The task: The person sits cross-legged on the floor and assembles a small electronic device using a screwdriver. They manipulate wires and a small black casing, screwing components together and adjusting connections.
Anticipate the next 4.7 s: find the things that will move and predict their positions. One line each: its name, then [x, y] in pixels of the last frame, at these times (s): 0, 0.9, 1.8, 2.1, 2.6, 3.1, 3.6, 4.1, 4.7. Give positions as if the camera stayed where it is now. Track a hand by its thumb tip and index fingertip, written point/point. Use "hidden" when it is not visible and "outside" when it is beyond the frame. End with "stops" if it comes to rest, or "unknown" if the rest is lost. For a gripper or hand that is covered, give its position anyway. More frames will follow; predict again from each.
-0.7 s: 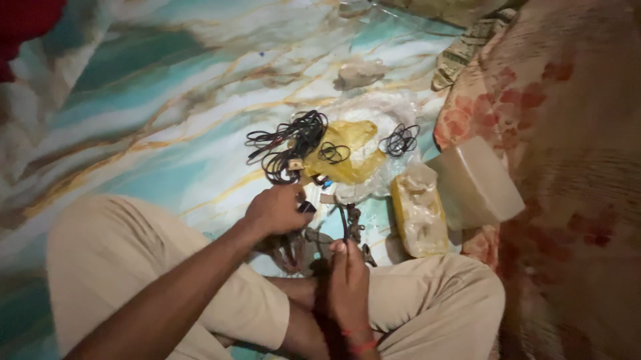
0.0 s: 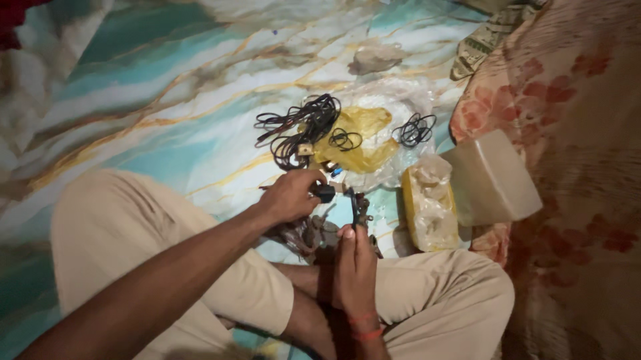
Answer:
thick black cable: [355, 210] [343, 211] [355, 204] [363, 199] [356, 204] [353, 206] [335, 208] [342, 217] [332, 219]
left hand: [317, 200]/[324, 181] [316, 201]/[324, 175] [315, 203]/[323, 167] [331, 201]/[335, 173] [338, 197]/[349, 190] [338, 184]/[355, 196] [326, 165]/[336, 197] [340, 178]/[343, 212] [338, 182]/[336, 207]
right hand: [352, 231]/[341, 238] [346, 228]/[337, 237] [355, 227]/[339, 237] [362, 224]/[346, 229] [350, 221]/[348, 209] [348, 220]/[346, 215] [327, 227]/[322, 222] [331, 229]/[324, 230] [326, 232]/[328, 217]

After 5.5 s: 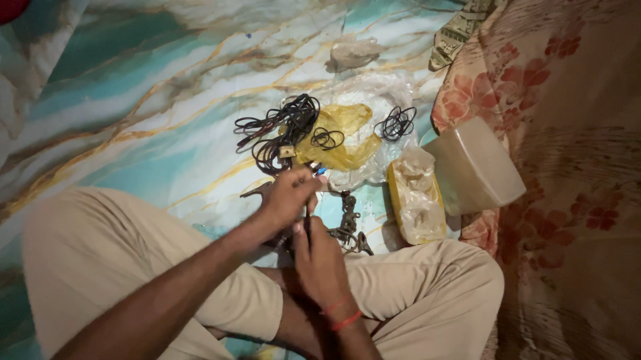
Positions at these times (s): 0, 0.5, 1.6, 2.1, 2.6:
small black electronic casing: hidden [305, 195] [320, 192] [319, 186] [315, 180]
thick black cable: [307, 216] [314, 214] [333, 204] [331, 205] [330, 196]
left hand: [322, 176]/[313, 193] [305, 157]/[300, 159] [308, 192]/[309, 171] [304, 190]/[319, 174] [309, 197]/[308, 163]
right hand: [300, 228]/[304, 226] [316, 226]/[312, 229] [337, 222]/[331, 227] [336, 222]/[329, 230] [329, 220]/[330, 223]

